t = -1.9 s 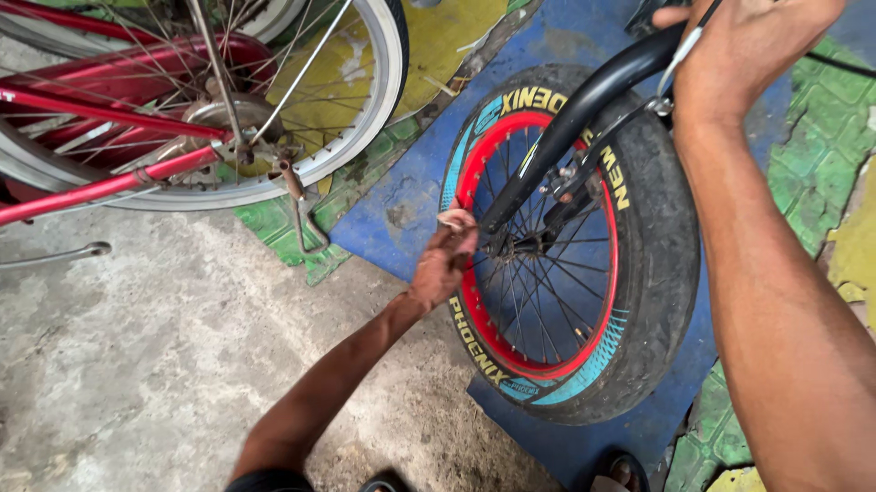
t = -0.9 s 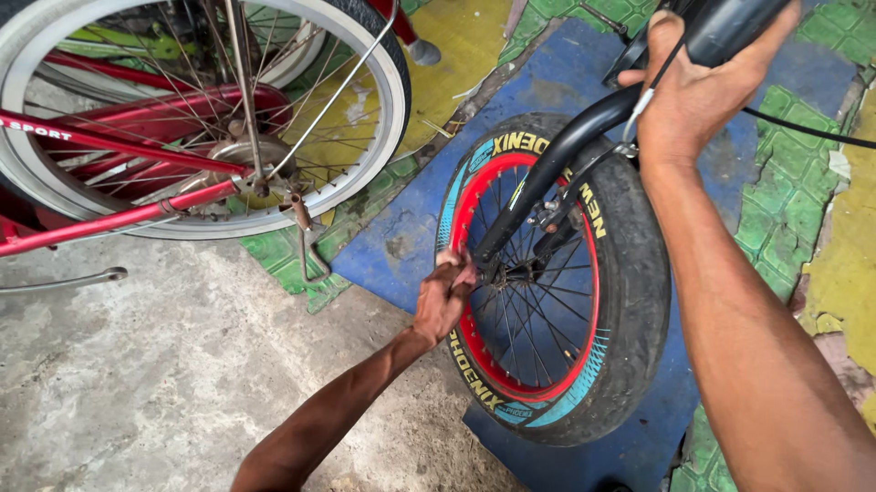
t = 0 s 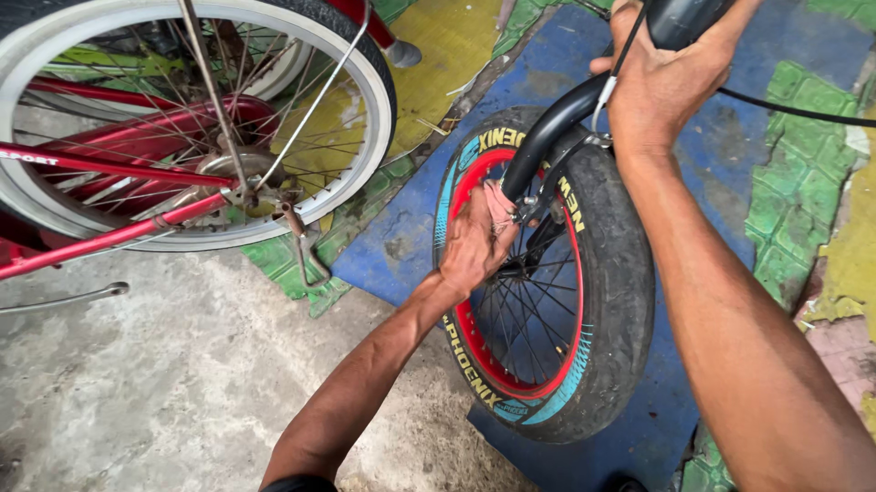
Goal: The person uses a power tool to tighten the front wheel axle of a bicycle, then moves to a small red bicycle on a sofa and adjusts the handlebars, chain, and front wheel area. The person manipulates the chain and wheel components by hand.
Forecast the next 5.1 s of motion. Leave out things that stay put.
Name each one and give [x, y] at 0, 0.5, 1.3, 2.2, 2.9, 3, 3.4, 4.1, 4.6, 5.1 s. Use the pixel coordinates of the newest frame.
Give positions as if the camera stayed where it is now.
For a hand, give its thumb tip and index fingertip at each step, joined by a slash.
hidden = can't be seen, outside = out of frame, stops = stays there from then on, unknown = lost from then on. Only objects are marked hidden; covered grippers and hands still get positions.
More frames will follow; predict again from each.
black fat-tire bicycle with yellow saddle: [564, 120] [560, 121] outside outside outside outside outside outside outside outside
small pink rag: [498, 205] [471, 263] [517, 71] outside outside outside outside outside outside outside
left hand: [512, 224]/[489, 196] [481, 255]/[477, 239] [529, 62]/[538, 60] outside outside outside outside outside outside outside
right hand: outside outside [606, 11]/outside [541, 76]/outside unknown

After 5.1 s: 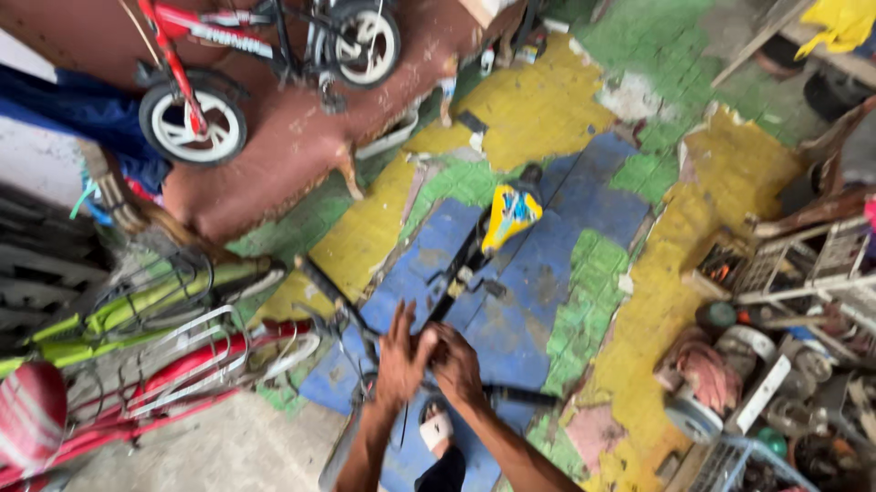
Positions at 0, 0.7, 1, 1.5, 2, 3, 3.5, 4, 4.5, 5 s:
black fat-tire bicycle with yellow saddle: [452, 294] [432, 270] [430, 259] [428, 270] [418, 298] outside outside outside outside outside
small pink rag: [433, 336] [517, 221] [484, 216] [505, 180] [509, 179] [444, 342] [387, 385] [336, 417] [275, 420] [221, 422]
left hand: [437, 337]/[413, 305] [423, 342]/[408, 318] [419, 346]/[399, 315] [416, 359]/[402, 328] [396, 355]/[362, 359] outside outside outside outside outside
right hand: [434, 341]/[431, 329] [524, 241]/[516, 222] [480, 228]/[478, 205] [502, 176]/[492, 177] [491, 178]/[492, 180] [407, 335]/[416, 329] [354, 382]/[366, 372] [306, 415]/[320, 401] [255, 423]/[269, 410] [204, 423]/[217, 416]

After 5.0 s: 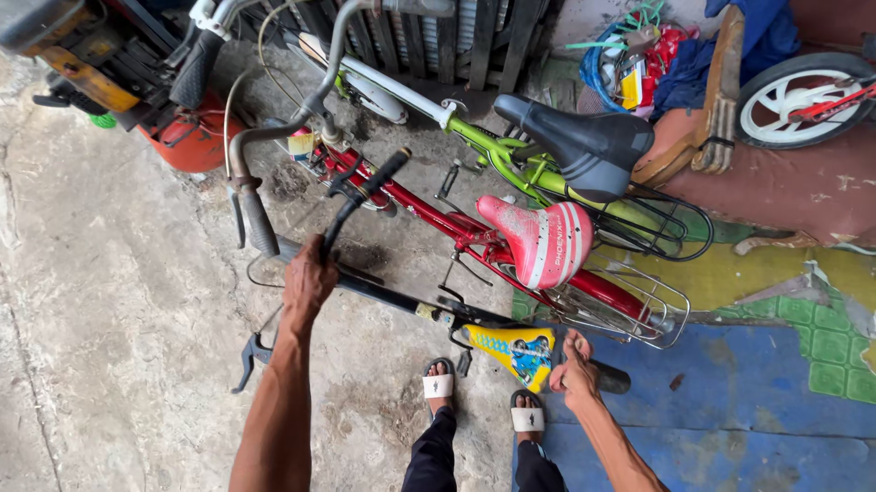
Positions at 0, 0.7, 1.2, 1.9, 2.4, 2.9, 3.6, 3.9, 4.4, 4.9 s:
black fat-tire bicycle with yellow saddle: [411, 305] [417, 280] [410, 284] [402, 311] [413, 286] [422, 278] stops
small pink rag: [575, 347] [583, 318] [579, 328] [563, 373] [576, 328] [576, 313] [616, 351] [645, 405] outside outside
left hand: [335, 252]/[326, 245] [335, 221]/[333, 208] [340, 223]/[335, 212] [335, 268]/[329, 261] [335, 218]/[325, 218] [340, 206]/[331, 188] [429, 248]/[414, 215] [536, 322]/[534, 290] [716, 418]/[722, 393] [841, 415]/[843, 391]
right hand: [567, 336]/[569, 335] [570, 306]/[563, 320] [564, 319]/[566, 323] [548, 365]/[537, 386] [564, 322]/[559, 329] [564, 315]/[557, 323] [634, 345]/[635, 348] [673, 393]/[666, 383] outside outside

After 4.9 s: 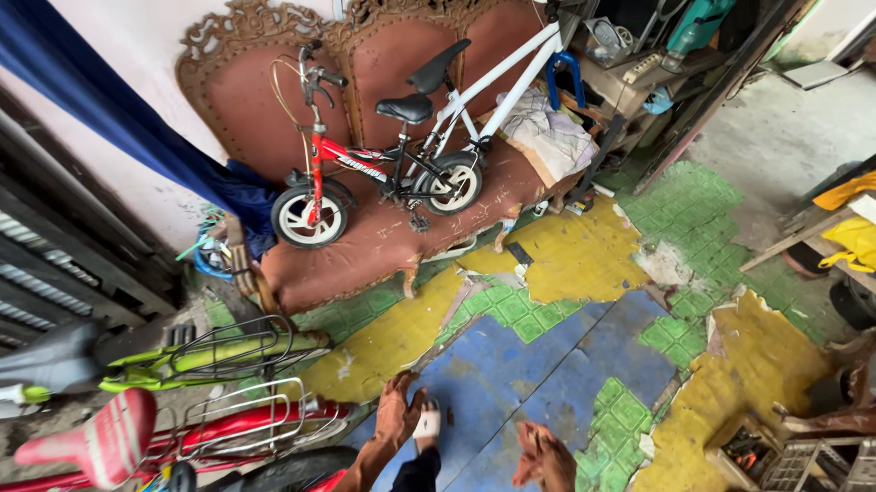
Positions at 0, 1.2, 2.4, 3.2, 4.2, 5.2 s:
small pink rag: [527, 455] [426, 122] [392, 121] [297, 138] [309, 129] [313, 149]
left hand: [423, 390]/[416, 373] [345, 89]/[322, 103] [335, 131]/[318, 139] [343, 149]/[330, 146] [355, 162]/[341, 161] [354, 165]/[332, 162]
right hand: [541, 425]/[529, 420] [430, 126]/[428, 116] [398, 125]/[387, 119] [292, 128]/[287, 135] [308, 112]/[302, 115] [325, 152]/[319, 156]

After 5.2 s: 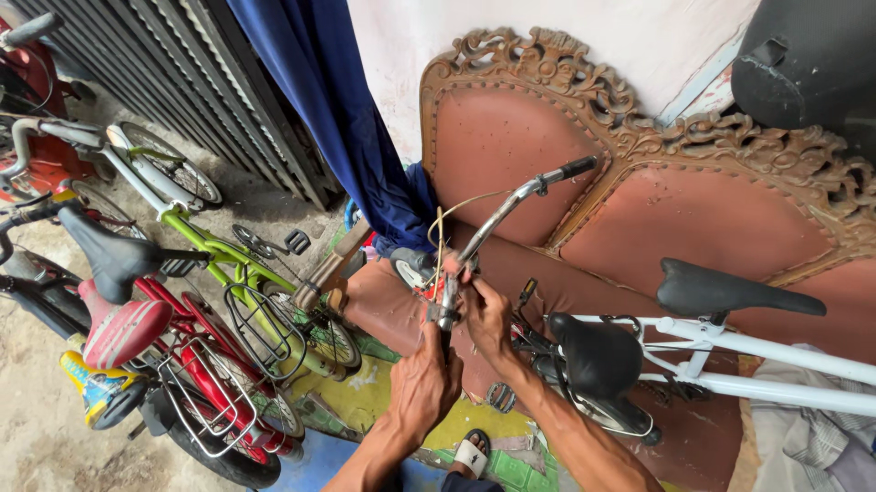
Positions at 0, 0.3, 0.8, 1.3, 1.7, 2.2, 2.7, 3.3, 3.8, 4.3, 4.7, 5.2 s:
small pink rag: [458, 269] [441, 291] [506, 211] [478, 289] [470, 298] [500, 304] [449, 272] [477, 265] [520, 226] [463, 248] [482, 254] [519, 323]
small red children's bicycle: [520, 335] [530, 343] [507, 330] [516, 332] [519, 325] [518, 324] [509, 321] [513, 322] [510, 324] [507, 327] [506, 329] [512, 320]
left hand: [453, 354]/[435, 328] [459, 352]/[443, 339] [452, 365]/[436, 355] [452, 364]/[437, 351] [444, 372]/[427, 359] [449, 363]/[431, 352] [454, 363]/[436, 345] [454, 361]/[438, 344] [443, 368]/[428, 353] [433, 383]/[418, 366] [434, 378]/[419, 361] [444, 366]/[426, 350]
right hand: [465, 285]/[457, 282] [468, 296]/[454, 293] [512, 222]/[505, 208] [496, 285]/[494, 279] [464, 308]/[478, 295] [500, 310]/[502, 302] [451, 272]/[449, 265] [470, 267]/[475, 258] [523, 227]/[513, 232] [476, 259]/[468, 254] [481, 255]/[472, 247] [511, 331]/[518, 316]

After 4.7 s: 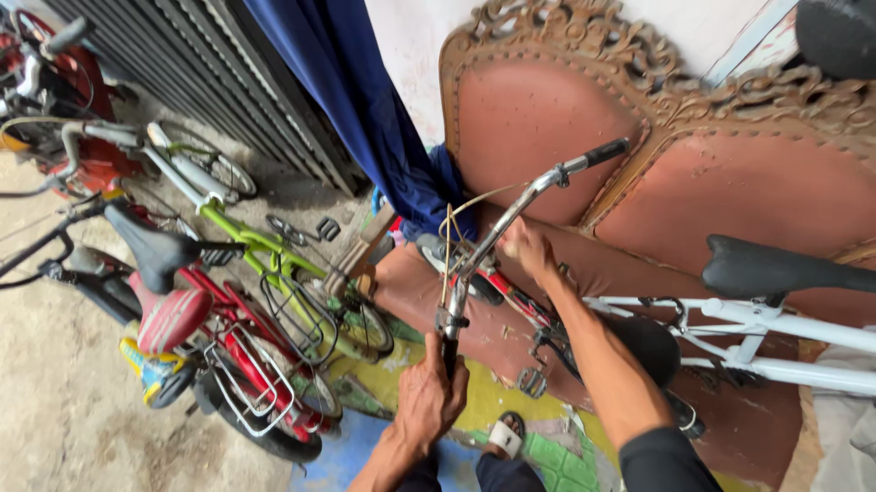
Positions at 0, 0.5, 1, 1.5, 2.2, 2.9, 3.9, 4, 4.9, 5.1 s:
small pink rag: [509, 235] [551, 305] [551, 293] [536, 286] [521, 269] [487, 255] hidden hidden [575, 313] [587, 310]
small red children's bicycle: [534, 314] [540, 304] [533, 302] [527, 306] [523, 294] [513, 298] [520, 299] [519, 298] [533, 304] [533, 308]
left hand: [459, 365]/[443, 347] [469, 352]/[450, 336] [478, 336]/[462, 320] [456, 342]/[444, 325] [460, 339]/[448, 322] [458, 341]/[443, 327] [471, 326]/[457, 308] [473, 325]/[459, 306] [475, 325]/[460, 304] [473, 319]/[459, 295]
right hand: [509, 235]/[499, 227] [542, 314]/[549, 298] [544, 301]/[543, 291] [527, 276]/[523, 278] [523, 266]/[516, 267] [488, 240]/[481, 239] [469, 281]/[465, 264] [464, 268]/[466, 253] [552, 326]/[572, 302] [578, 331]/[588, 310]

